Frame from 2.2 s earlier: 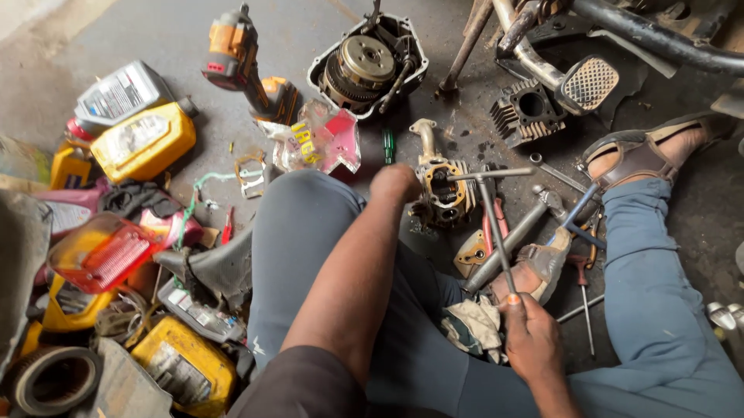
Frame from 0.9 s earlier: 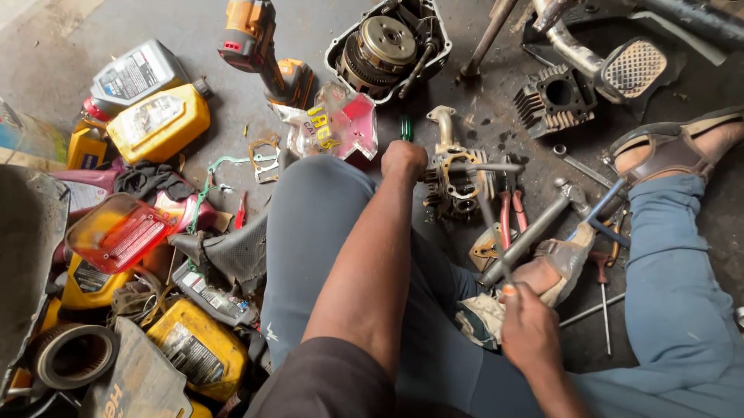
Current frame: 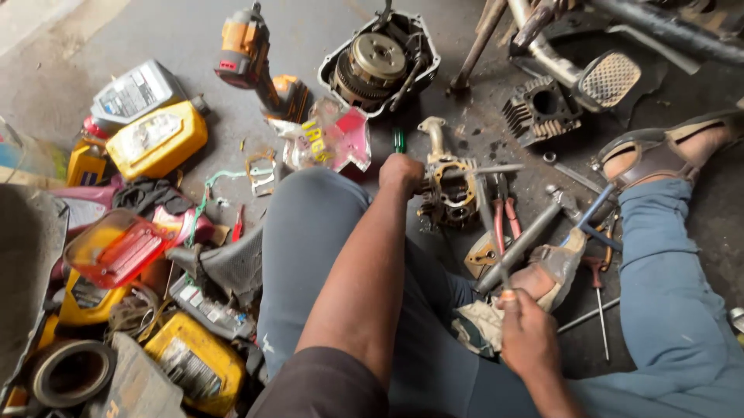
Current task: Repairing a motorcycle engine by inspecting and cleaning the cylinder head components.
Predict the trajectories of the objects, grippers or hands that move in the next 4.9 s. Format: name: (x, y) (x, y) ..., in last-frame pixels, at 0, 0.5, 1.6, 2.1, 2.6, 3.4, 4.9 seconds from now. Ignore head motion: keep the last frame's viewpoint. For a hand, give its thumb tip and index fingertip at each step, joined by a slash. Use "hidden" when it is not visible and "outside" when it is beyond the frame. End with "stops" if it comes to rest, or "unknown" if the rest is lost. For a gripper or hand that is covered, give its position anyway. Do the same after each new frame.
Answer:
metal T-handle socket wrench: (489, 218) (512, 218) (509, 217) (472, 215) (481, 223) (480, 219) (510, 220)
left hand: (416, 173)/(415, 179) (433, 190)/(427, 192) (426, 164)/(419, 159) (341, 76)/(339, 78) (341, 78)/(345, 82) (355, 90)/(354, 93) (431, 189)/(425, 185)
right hand: (509, 294)/(504, 298) (527, 292)/(516, 306) (522, 291)/(512, 303) (499, 288)/(494, 297) (503, 296)/(499, 301) (497, 297)/(493, 301) (528, 294)/(516, 307)

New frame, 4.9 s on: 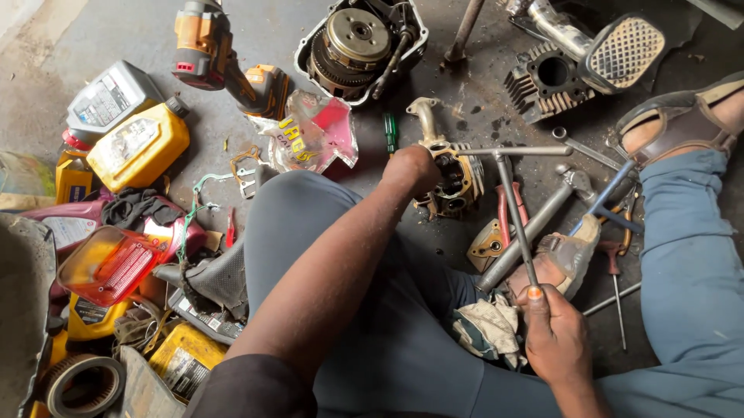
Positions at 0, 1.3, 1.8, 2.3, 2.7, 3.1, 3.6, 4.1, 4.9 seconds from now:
metal T-handle socket wrench: (514, 209) (519, 227) (518, 227) (504, 228) (503, 230) (512, 234) (516, 231) (549, 224) (549, 221)
left hand: (430, 176)/(424, 173) (441, 201)/(450, 182) (433, 204)/(449, 184) (441, 205)/(448, 186) (438, 204)/(448, 185) (431, 204)/(446, 184) (443, 206)/(448, 187) (459, 191)/(451, 190) (454, 227)/(447, 222)
right hand: (534, 290)/(524, 302) (543, 308)/(533, 316) (543, 309)/(534, 313) (539, 304)/(533, 306) (541, 312)/(535, 314) (540, 315)/(533, 316) (541, 313)/(534, 315) (567, 308)/(551, 316) (565, 304)/(550, 309)

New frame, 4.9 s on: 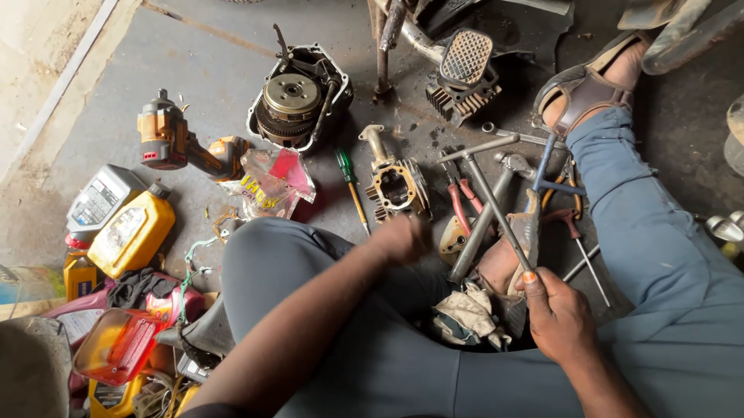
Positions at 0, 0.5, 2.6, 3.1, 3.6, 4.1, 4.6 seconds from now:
metal T-handle socket wrench: (494, 203) (457, 223) hidden (473, 164) (471, 189) (470, 220) (463, 227)
cylinder head with intake pipe: (396, 189) (396, 189) (413, 193) (404, 194) (374, 168) (400, 188) (399, 190)
left hand: (420, 232)/(414, 230) (394, 233)/(395, 231) (426, 198)/(426, 200) (418, 199)/(416, 199) (387, 196)/(383, 187) (385, 202)/(366, 186) (383, 207)/(383, 179)
right hand: (527, 276)/(521, 285) (503, 286)/(502, 292) unknown

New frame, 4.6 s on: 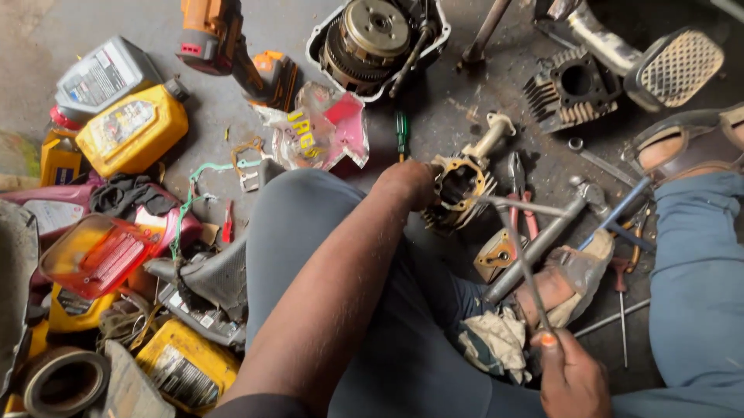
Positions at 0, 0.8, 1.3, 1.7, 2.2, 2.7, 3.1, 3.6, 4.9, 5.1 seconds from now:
metal T-handle socket wrench: (521, 255) (537, 244) (525, 249) (504, 243) (513, 243) (564, 234) (545, 232) (517, 241) stops
left hand: (435, 202)/(442, 169) (439, 194)/(445, 162) (439, 192)/(444, 160) (440, 192)/(444, 163) (440, 190)/(445, 160) (460, 196)/(457, 184) (468, 189)/(467, 188) (454, 191)/(443, 178) (410, 165)/(406, 158) (437, 177)/(428, 154)
right hand: (548, 332)/(538, 336) (551, 325)/(541, 330) (542, 322)/(533, 326) (540, 321)/(535, 323) (543, 320)/(536, 322) (569, 315)/(553, 321) (562, 315)/(548, 320) (545, 318)/(532, 325) (548, 316)/(536, 320) (548, 316)/(537, 321)

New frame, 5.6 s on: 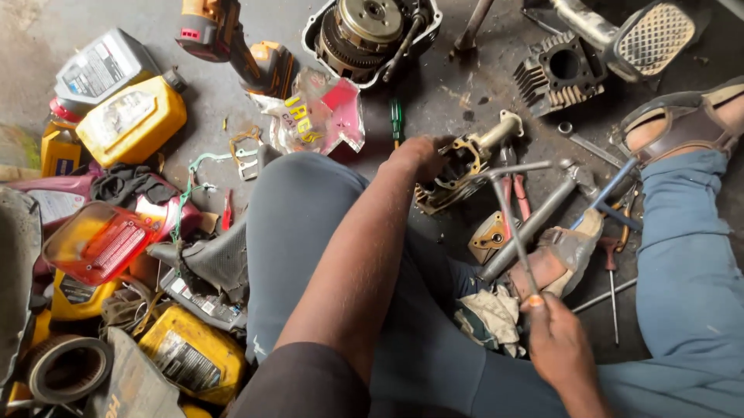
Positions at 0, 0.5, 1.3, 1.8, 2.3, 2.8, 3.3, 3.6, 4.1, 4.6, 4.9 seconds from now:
metal T-handle socket wrench: (511, 224) (529, 218) (539, 222) (541, 223) (509, 224) (548, 213) (542, 214) (521, 215) (533, 217) (543, 216) (560, 216)
left hand: (447, 165)/(453, 142) (444, 163)/(459, 140) (434, 160)/(461, 137) (438, 158)/(423, 156) (430, 155)/(418, 154) (453, 182)/(451, 173) (445, 174)/(449, 168) (401, 158)/(400, 153) (427, 172)/(419, 156) (431, 175)/(427, 157) (479, 168)/(465, 162)
right hand: (542, 304)/(531, 310) (543, 303)/(532, 306) (542, 298)/(532, 303) (546, 301)/(533, 306) (537, 298)/(528, 302) (558, 295)/(540, 302) (554, 292)/(539, 297) (543, 292)/(530, 300) (537, 292)/(526, 299) (544, 297)/(531, 303) (559, 297)/(541, 305)

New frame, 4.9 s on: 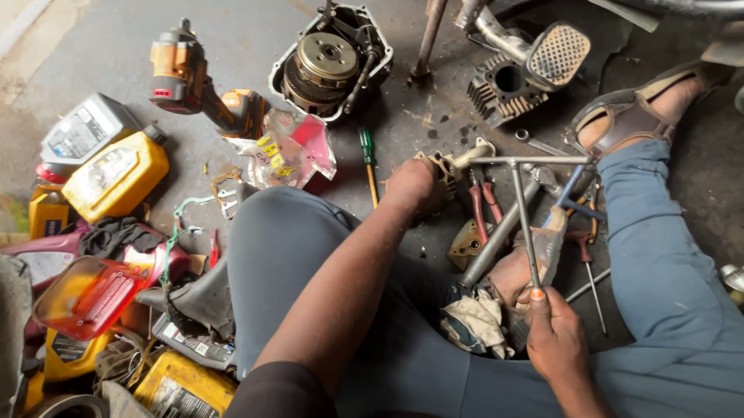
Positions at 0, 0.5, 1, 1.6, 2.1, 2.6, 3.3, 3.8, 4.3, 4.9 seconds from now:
metal T-handle socket wrench: (524, 215) (519, 217) (511, 219) (486, 223) (482, 222) (497, 217) (487, 225) (480, 223) (473, 228) (499, 217)
left hand: (443, 181)/(431, 177) (440, 185)/(442, 182) (439, 183)/(431, 191) (395, 177)/(387, 177) (408, 185)/(408, 171) (415, 180)/(410, 158) (411, 183)/(406, 162) (405, 183)/(401, 168) (405, 182)/(399, 170) (405, 175)/(399, 162)
right hand: (535, 293)/(522, 303) (534, 294)/(521, 305) (530, 292)/(517, 302) (518, 292)/(509, 302) (515, 294)/(507, 301) (515, 290)/(507, 297) (517, 295)/(509, 299) (515, 293)/(507, 300) (511, 294)/(505, 297) (517, 292)/(511, 294)

